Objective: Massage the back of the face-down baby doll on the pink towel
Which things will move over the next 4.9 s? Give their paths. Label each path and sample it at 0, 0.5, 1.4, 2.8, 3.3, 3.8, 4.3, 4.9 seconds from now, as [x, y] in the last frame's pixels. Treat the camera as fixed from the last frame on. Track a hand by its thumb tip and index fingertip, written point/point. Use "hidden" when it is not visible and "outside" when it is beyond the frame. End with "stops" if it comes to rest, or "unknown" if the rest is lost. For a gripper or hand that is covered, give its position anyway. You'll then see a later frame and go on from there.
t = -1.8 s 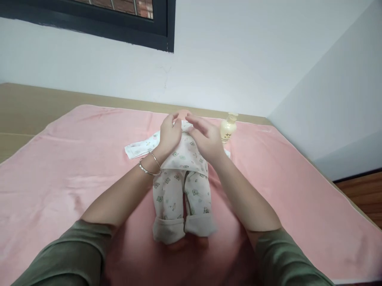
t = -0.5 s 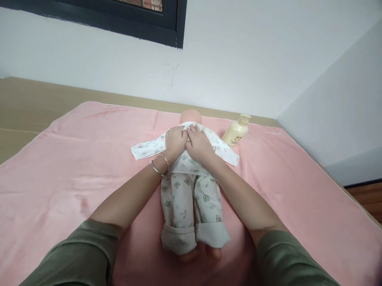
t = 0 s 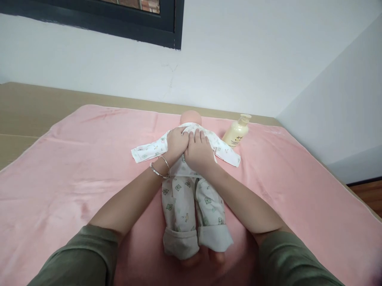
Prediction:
left hand: [185, 132]/[191, 133] [189, 134]/[191, 128] [191, 132]/[187, 132] [187, 131]/[187, 134] [192, 139]/[191, 138] [188, 132]/[186, 133] [189, 132]/[186, 133] [190, 135]/[190, 135]
right hand: [187, 144]/[191, 131] [194, 132]/[200, 123] [195, 137]/[194, 135] [192, 137]/[193, 131] [196, 130]/[197, 131] [194, 137]/[191, 135] [195, 132]/[195, 128] [195, 132]/[196, 130]

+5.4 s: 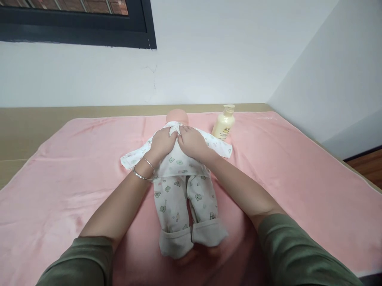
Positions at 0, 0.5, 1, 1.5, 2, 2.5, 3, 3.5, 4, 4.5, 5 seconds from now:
right hand: [179, 133]/[178, 130] [179, 132]/[181, 132] [182, 130]/[184, 133] [184, 128]/[184, 129] [181, 132]/[181, 131] [180, 133]/[182, 133] [180, 132]/[181, 123] [180, 132]/[181, 123] [181, 131]/[184, 128] [182, 129]/[185, 128] [183, 138]/[182, 139]

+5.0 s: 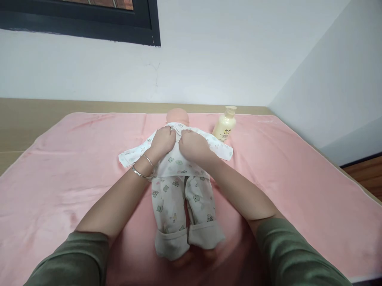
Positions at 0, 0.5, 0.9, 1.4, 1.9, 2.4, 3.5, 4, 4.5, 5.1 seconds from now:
left hand: [172, 130]/[173, 135] [176, 135]/[178, 137] [177, 137]/[179, 140] [173, 130]/[175, 133] [175, 131]/[176, 131] [175, 131]/[176, 130] [177, 140]/[178, 140] [174, 130]/[174, 134] [177, 132]/[177, 136] [175, 130]/[174, 131]
right hand: [184, 138]/[182, 139] [181, 135]/[181, 134] [183, 130]/[184, 131] [182, 139]/[178, 136] [183, 128]/[184, 129] [182, 129]/[183, 128] [183, 129]/[185, 130] [182, 136]/[182, 137] [181, 131]/[185, 133] [181, 130]/[182, 126]

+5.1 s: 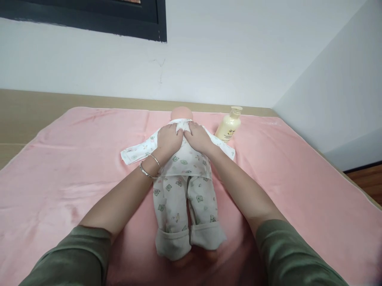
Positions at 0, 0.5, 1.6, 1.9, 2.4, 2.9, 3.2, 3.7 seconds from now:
left hand: [179, 128]/[178, 129] [176, 125]/[178, 131] [175, 118]/[176, 129] [175, 116]/[176, 128] [199, 115]/[204, 124] unknown
right hand: [185, 129]/[186, 125] [189, 126]/[186, 115] [185, 129]/[180, 125] [184, 127]/[180, 122] [254, 80]/[228, 94] [229, 100]/[227, 94] [227, 101]/[222, 107] [228, 105]/[220, 110]

